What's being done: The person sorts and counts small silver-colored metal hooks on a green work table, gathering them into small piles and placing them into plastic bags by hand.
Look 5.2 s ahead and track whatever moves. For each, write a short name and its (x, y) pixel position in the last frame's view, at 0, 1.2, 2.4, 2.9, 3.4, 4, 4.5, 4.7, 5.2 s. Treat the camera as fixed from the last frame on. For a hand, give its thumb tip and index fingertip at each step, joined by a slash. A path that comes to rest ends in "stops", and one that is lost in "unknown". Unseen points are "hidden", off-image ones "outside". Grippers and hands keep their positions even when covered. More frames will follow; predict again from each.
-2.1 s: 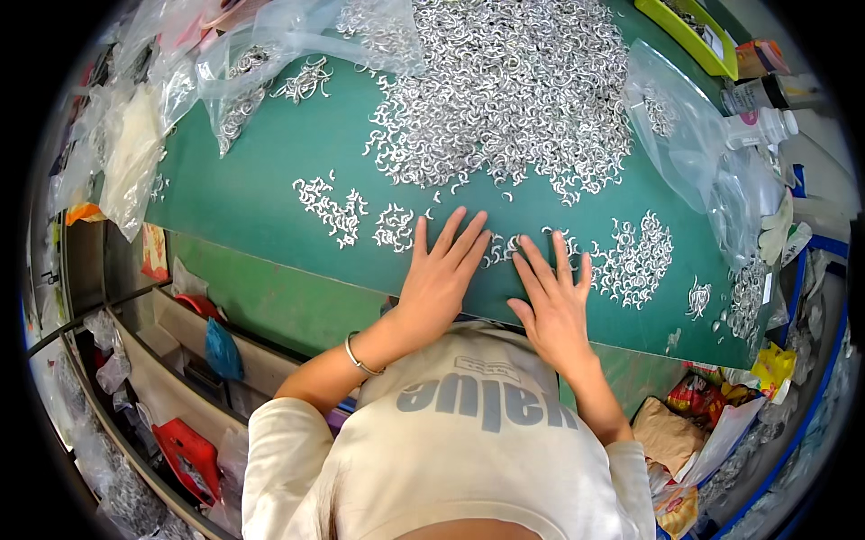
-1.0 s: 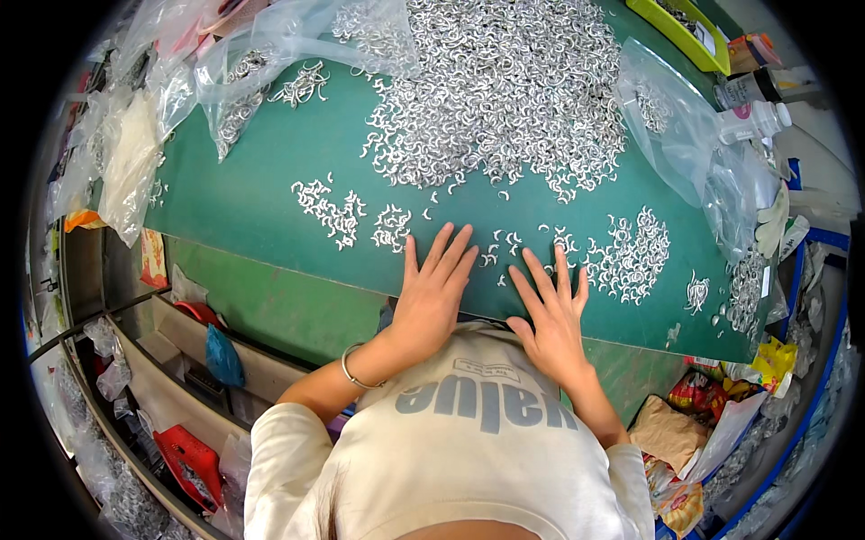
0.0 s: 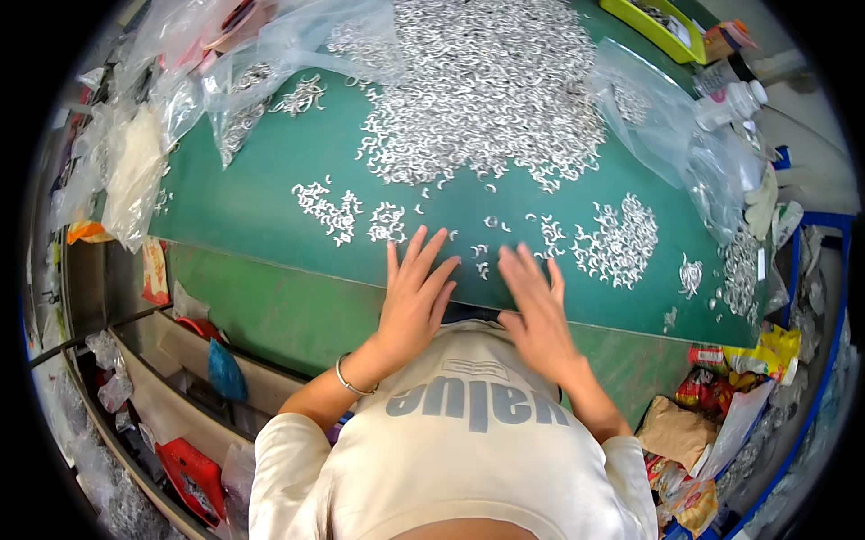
left hand: (445, 286)/(457, 261) (594, 461)/(593, 454) (468, 294)/(470, 286) (467, 295)/(473, 289) (471, 334)/(480, 320) (453, 263)/(457, 246) (468, 295)/(471, 269) (479, 300)/(483, 268) (450, 278)/(454, 260)
right hand: (499, 314)/(504, 260) (566, 112)/(563, 97) outside (316, 505)/(291, 509) (524, 291)/(524, 276) (509, 268)/(504, 241) (498, 320)/(495, 286) (490, 316)/(486, 279) (520, 283)/(509, 247)

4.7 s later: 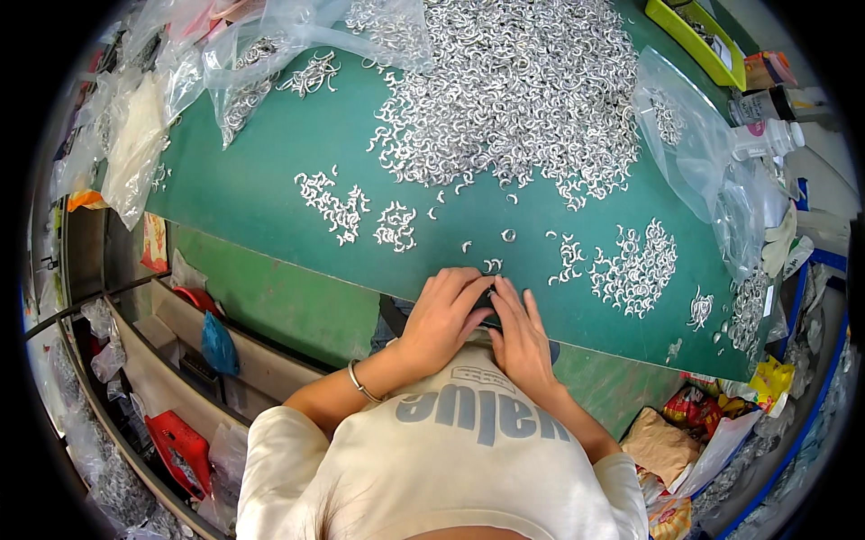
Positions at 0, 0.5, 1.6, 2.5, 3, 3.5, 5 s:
small pile of silver hooks: (335, 205) (335, 205) (335, 205) (342, 195) (337, 184) (328, 171) (310, 158)
small cluster of silver hooks: (396, 227) (396, 227) (389, 215) (387, 202) hidden hidden hidden
left hand: (485, 313)/(493, 282) (457, 286)/(464, 270) (406, 236)/(409, 224) (414, 209)/(392, 182) (377, 190)/(366, 177) (360, 167)/(340, 150) (338, 168)/(316, 135)
right hand: (494, 329)/(495, 292) (530, 300)/(523, 263) (444, 265)/(438, 219) (513, 285)/(525, 241) (513, 286)/(520, 251) (516, 283)/(524, 252) (507, 276)/(506, 254)

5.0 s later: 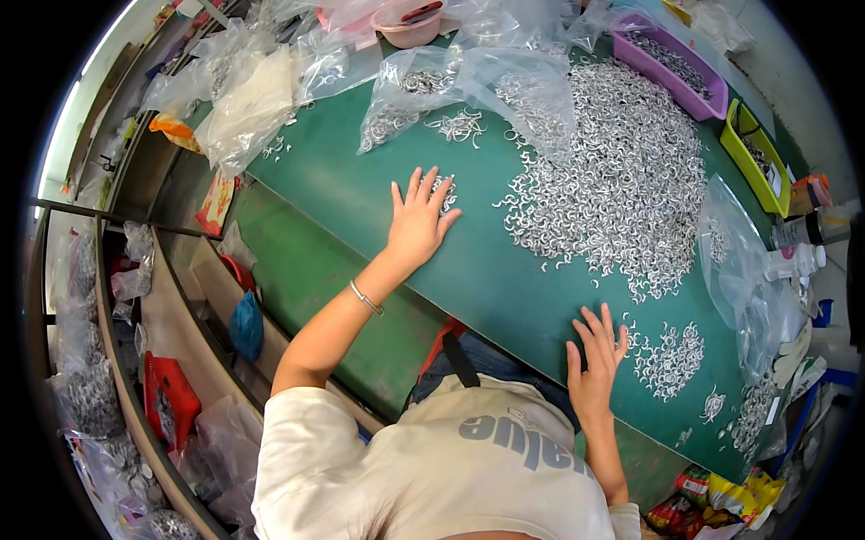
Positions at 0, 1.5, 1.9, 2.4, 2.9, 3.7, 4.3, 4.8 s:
small pile of silver hooks: (435, 196) (405, 229) (410, 228) (402, 232) (371, 280) (375, 276) (391, 279) (386, 279)
left hand: (453, 213)/(444, 178) (359, 268)/(347, 248) (361, 264)/(346, 246) (361, 270)/(348, 249) (365, 276)/(358, 251) (366, 283)/(372, 258) stops
right hand: (571, 344)/(576, 326) (402, 220)/(401, 203) (420, 220)/(408, 207) (399, 230)/(394, 205) (364, 284)/(358, 263) (369, 266)/(363, 250) (396, 259)/(389, 240) (465, 283)/(447, 280)

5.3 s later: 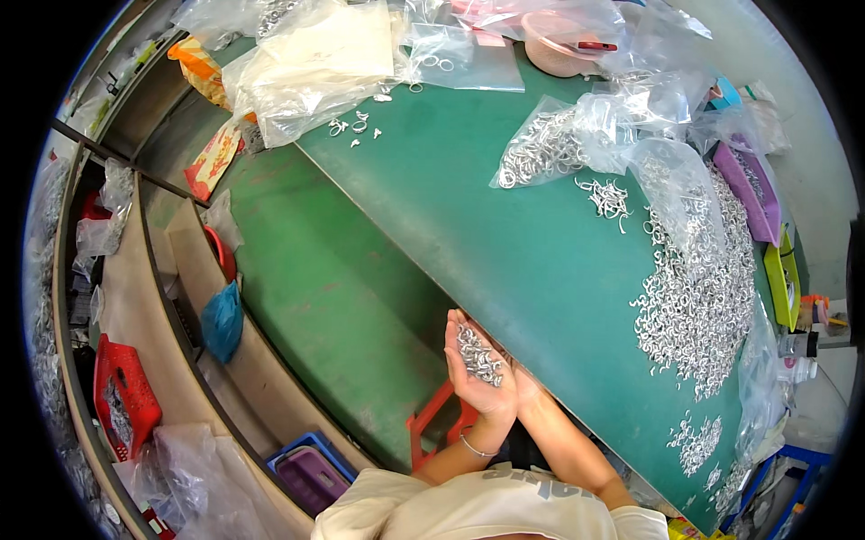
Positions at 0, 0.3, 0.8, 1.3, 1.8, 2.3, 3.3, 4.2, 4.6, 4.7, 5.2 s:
small pile of silver hooks: (478, 356) (457, 381) (618, 325) (681, 224) hidden hidden hidden hidden hidden hidden hidden
larger pile of silver hooks: (697, 444) (697, 444) (697, 444) (697, 444) (697, 444) (697, 444) (696, 439) (682, 446) (679, 449) (677, 450) (678, 440)
left hand: (445, 350)/(446, 319) (419, 375)/(426, 345) (621, 285)/(638, 271) (678, 199)/(685, 192) (620, 129)/(629, 133) (711, 279)/(707, 254) (650, 434)/(679, 412) (688, 437)/(709, 418) (652, 472)/(694, 432) (653, 471)/(695, 431) (669, 485)/(685, 465)

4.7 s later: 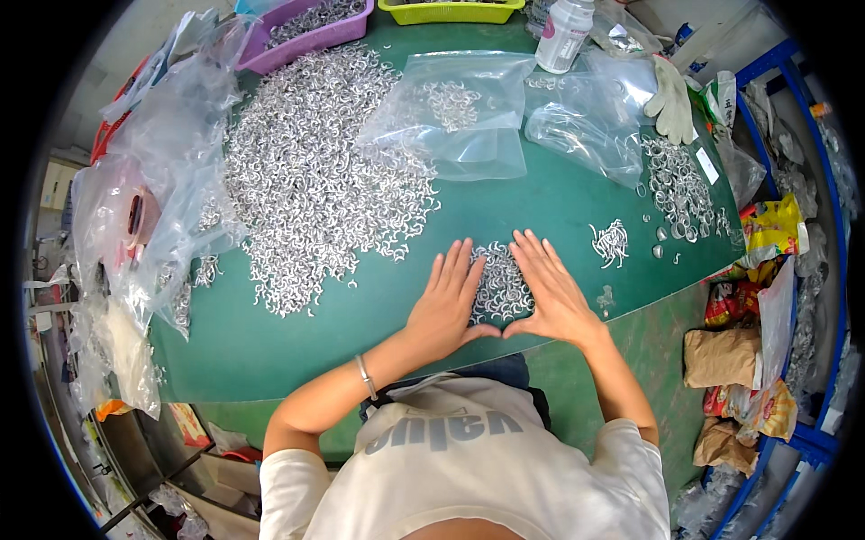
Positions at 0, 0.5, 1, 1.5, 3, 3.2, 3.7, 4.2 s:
handful of silver hooks: hidden hidden hidden (522, 323) hidden hidden (523, 348) (508, 357)
single silver hook: hidden hidden hidden hidden (311, 356) (251, 355) (234, 337) (234, 337)
left hand: (494, 328)/(482, 254) (506, 339)/(507, 298) (520, 337)/(537, 343) (512, 320)/(546, 325) (491, 331)/(513, 326) (498, 333)/(520, 328) (522, 330)/(544, 334) (498, 325)/(531, 331)
right hand: (506, 326)/(517, 241) (510, 300)/(516, 246) (520, 304)/(524, 261) (517, 346)/(516, 318) (322, 356)/(314, 352) (262, 352)/(257, 351) (419, 293)/(407, 285) (513, 333)/(512, 298)

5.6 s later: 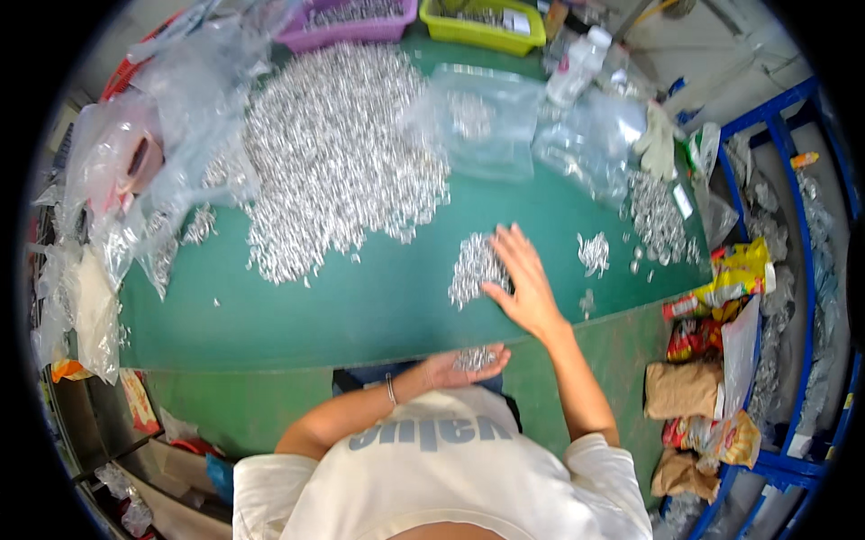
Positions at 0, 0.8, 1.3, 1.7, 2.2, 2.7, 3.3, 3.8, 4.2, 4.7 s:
left hand: (479, 338)/(496, 346) (481, 332)/(508, 336) (479, 329)/(503, 341) (471, 330)/(490, 333) (472, 329)/(489, 333) (476, 341)/(494, 344) (475, 332)/(494, 336) (474, 328)/(499, 333) (473, 328)/(491, 327) (470, 337)/(489, 343)
right hand: (485, 289)/(490, 247) (476, 379)/(475, 360) (465, 321)/(468, 283) (474, 343)/(477, 309) (471, 345)/(473, 314) (469, 344)/(467, 321) (460, 332)/(459, 310) (468, 311)/(479, 282) (484, 336)/(486, 314) (483, 375)/(481, 363)

